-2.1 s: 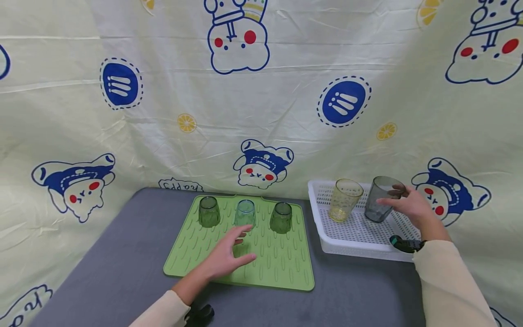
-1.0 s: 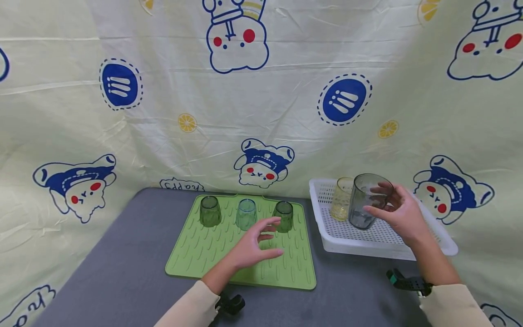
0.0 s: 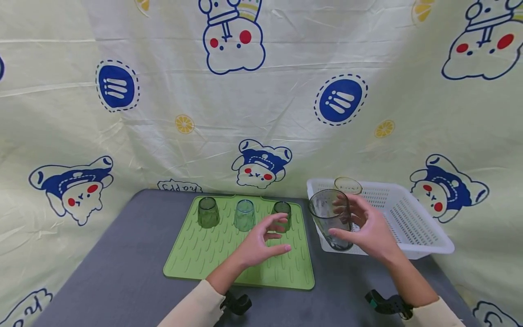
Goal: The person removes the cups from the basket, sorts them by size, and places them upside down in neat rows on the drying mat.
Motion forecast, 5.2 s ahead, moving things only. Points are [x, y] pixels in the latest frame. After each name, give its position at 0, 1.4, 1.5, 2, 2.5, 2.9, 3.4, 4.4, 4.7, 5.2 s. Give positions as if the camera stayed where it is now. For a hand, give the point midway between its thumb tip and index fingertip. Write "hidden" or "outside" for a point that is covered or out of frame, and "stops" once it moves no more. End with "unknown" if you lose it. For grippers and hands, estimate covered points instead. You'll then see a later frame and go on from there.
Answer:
tall smoky gray glass: [333, 219] [305, 243] [305, 243] [305, 243] [300, 246] [295, 248] [291, 246] [275, 236] [272, 235] [264, 233]
left hand: [298, 228] [302, 235] [302, 236] [296, 236] [285, 240] [281, 242] [275, 239] [238, 239] [225, 243] [204, 250]
right hand: [341, 213] [310, 241] [309, 242] [314, 236] [321, 238] [321, 245] [316, 243] [301, 233] [298, 230] [291, 226]

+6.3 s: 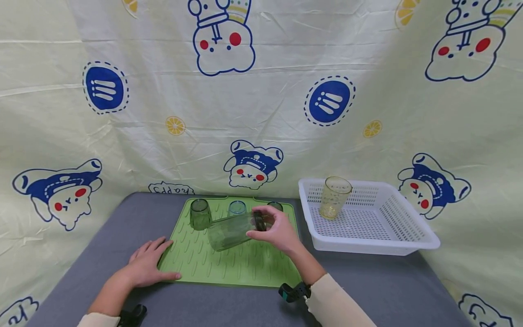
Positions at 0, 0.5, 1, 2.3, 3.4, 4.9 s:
tall smoky gray glass: [235, 230] [227, 229] [220, 229] [216, 233] stops
right hand: [259, 219] [249, 217] [237, 216] [225, 216] [219, 220] [222, 222]

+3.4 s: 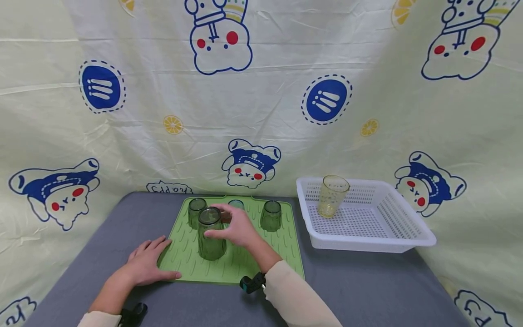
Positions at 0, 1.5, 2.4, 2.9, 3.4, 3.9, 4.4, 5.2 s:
right hand: [217, 219] [220, 221] [258, 228] [282, 227] [316, 213] [348, 188] [356, 175] [351, 179]

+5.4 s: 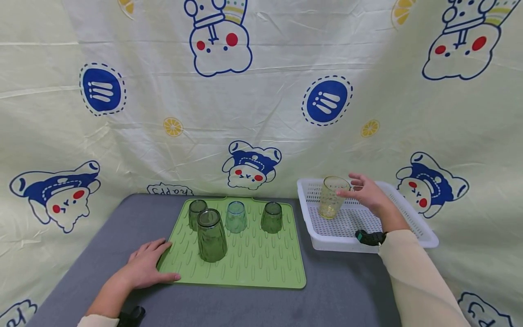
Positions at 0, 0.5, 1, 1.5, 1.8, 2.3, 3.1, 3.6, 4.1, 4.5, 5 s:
tall yellow glass: [333, 197] [333, 197] [333, 197] [332, 197] [332, 197] [333, 198] [328, 193] [320, 196] [313, 202] [303, 211] [297, 220]
left hand: [187, 256] [188, 256] [193, 252] [202, 254] [208, 259] [221, 265] [257, 255] [275, 234] [284, 220] [286, 218] [288, 218]
right hand: [350, 182] [349, 186] [347, 190] [345, 192] [343, 192] [343, 192] [336, 184] [327, 187] [318, 197] [311, 208] [304, 221]

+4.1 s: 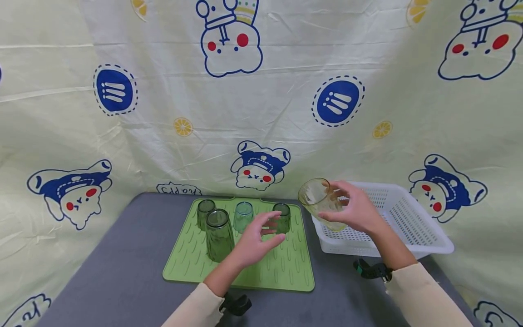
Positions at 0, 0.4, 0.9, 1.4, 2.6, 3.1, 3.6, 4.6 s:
tall yellow glass: [324, 204] [315, 213] [308, 222] [307, 227] [304, 231] [299, 235] [296, 236] [286, 228]
left hand: [293, 222] [295, 219] [298, 220] [300, 222] [290, 225] [284, 229] [281, 230] [267, 238]
right hand: [328, 199] [321, 210] [313, 223] [309, 229] [319, 224] [324, 229] [321, 232] [313, 225]

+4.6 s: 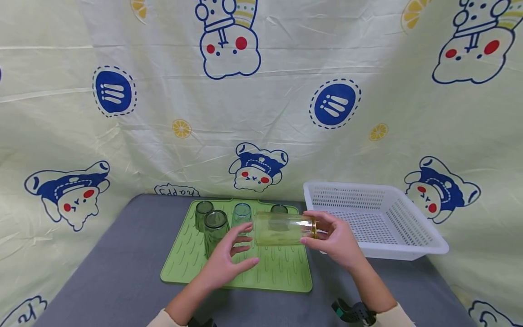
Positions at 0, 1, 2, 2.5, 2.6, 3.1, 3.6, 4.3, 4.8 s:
tall yellow glass: [284, 229] [282, 227] [282, 225] [281, 223] [281, 224] [278, 230] [277, 235] stops
left hand: [265, 238] [233, 266] [196, 250] [192, 254] stops
right hand: [310, 225] [302, 221] [300, 217] [297, 215] [296, 214] [290, 216] [286, 219] [282, 221] [281, 222]

